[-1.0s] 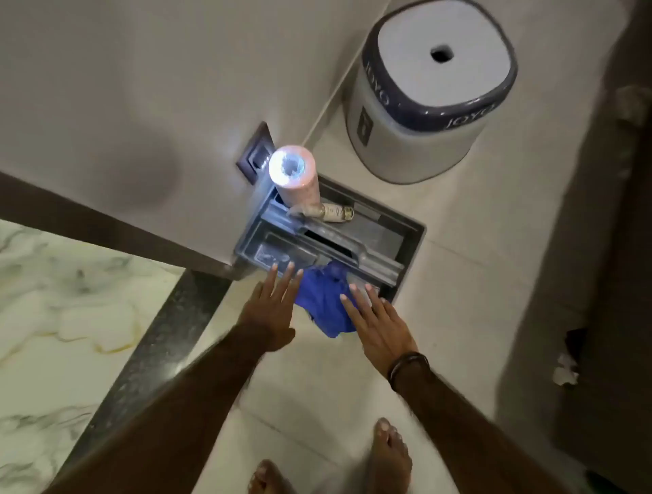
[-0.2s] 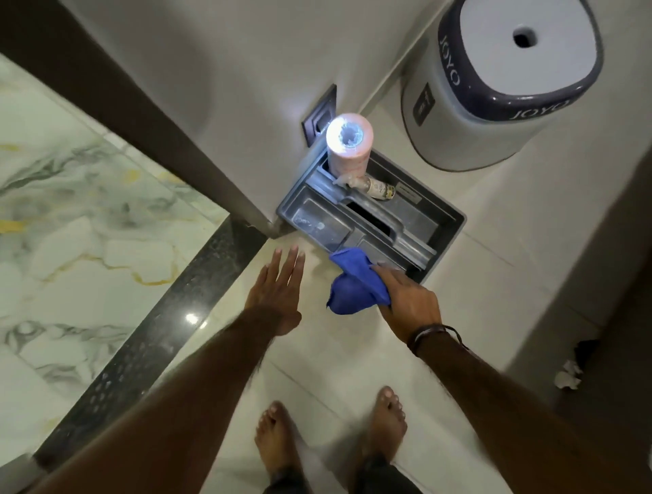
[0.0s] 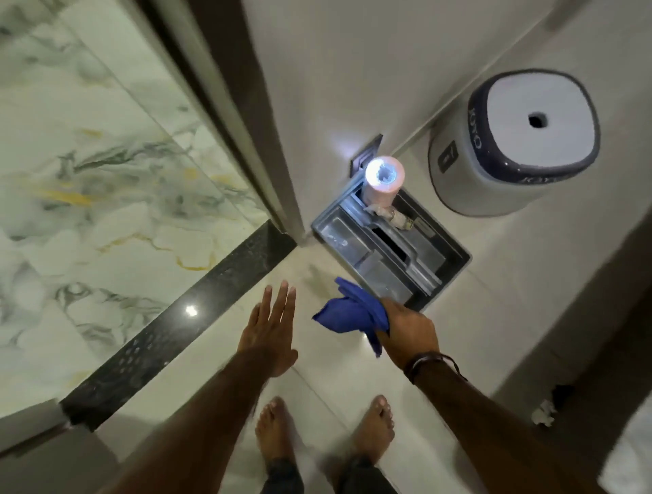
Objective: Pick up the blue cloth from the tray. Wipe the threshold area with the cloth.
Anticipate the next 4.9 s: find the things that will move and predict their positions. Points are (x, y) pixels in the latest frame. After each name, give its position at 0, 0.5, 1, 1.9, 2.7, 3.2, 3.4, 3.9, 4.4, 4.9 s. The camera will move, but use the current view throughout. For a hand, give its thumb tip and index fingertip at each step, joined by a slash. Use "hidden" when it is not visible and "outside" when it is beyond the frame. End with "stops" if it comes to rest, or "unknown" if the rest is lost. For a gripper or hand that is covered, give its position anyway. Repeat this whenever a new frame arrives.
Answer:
blue cloth: (354, 313) (263, 306) (239, 261) (244, 274) (179, 337) (130, 372) (104, 394) (112, 395) (188, 319) (260, 248)
left hand: (298, 346)/(285, 285) (207, 408)/(166, 363) (205, 365)/(168, 355) (210, 374)/(184, 360) (176, 399)/(147, 393) (166, 407)/(137, 409) (160, 409)/(127, 420) (160, 407)/(128, 419) (179, 388)/(148, 392) (186, 380)/(154, 383)
right hand: (375, 320)/(376, 311) (275, 303)/(268, 284) (262, 266)/(244, 246) (232, 281)/(233, 257) (172, 349)/(158, 331) (126, 390)/(110, 375) (102, 414)/(85, 401) (113, 405)/(97, 396) (187, 325)/(176, 311) (254, 249)/(255, 232)

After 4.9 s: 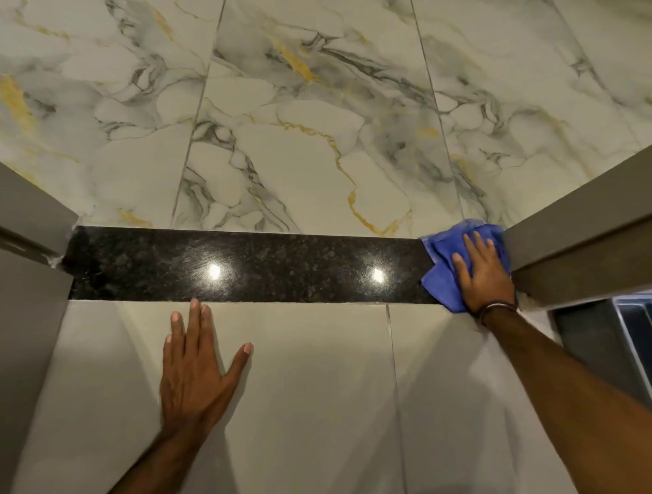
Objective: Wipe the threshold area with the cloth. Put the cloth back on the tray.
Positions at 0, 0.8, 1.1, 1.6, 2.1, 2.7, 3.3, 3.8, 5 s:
blue cloth: (461, 264) (372, 262) (262, 270) (126, 261) (147, 263) (323, 275) (463, 278) (468, 276) outside
left hand: (243, 347)/(200, 309) (223, 349)/(176, 315) (195, 357)/(151, 322) (167, 339)/(110, 317) (172, 335)/(116, 313) (224, 336)/(183, 298) (301, 351)/(265, 303) (327, 343)/(290, 290) (441, 369)/(411, 279)
right hand: (457, 259)/(469, 241) (342, 265)/(348, 238) (246, 277)/(245, 249) (100, 278)/(96, 252) (125, 275)/(127, 245) (315, 282)/(313, 253) (464, 273)/(480, 256) (483, 267)/(481, 276) outside

